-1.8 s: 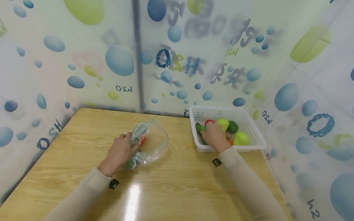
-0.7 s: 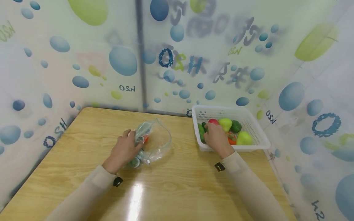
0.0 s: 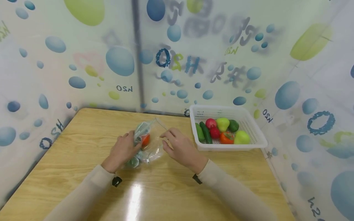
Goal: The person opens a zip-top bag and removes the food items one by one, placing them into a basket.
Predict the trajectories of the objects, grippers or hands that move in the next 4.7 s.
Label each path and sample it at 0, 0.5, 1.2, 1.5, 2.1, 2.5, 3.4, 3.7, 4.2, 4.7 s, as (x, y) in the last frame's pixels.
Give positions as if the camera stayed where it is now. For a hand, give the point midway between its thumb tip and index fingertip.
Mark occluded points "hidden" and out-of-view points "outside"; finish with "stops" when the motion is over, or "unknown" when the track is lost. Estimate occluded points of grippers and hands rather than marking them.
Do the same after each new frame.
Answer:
round orange fruit: (145, 141) (148, 142) (149, 141) (149, 142) (152, 141) (157, 141) (193, 129) (208, 127) (215, 133) (215, 137)
left hand: (134, 138) (136, 143) (135, 144) (135, 148) (135, 145) (133, 144) (131, 143) (136, 144) stops
right hand: (159, 140) (147, 141) (145, 144) (146, 146) (148, 141) (150, 141) (187, 129) (202, 127) (209, 133) (211, 136)

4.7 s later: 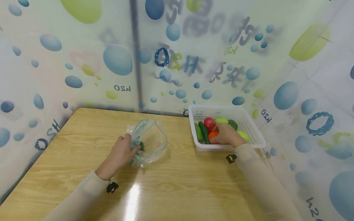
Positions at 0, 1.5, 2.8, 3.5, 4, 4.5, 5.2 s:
dark green lime: (141, 146) (141, 146) (146, 146) (147, 147) (148, 147) (157, 144) (196, 130)
right hand: (210, 136) (192, 130) (141, 147) (141, 146) (141, 148) (148, 146) (188, 129)

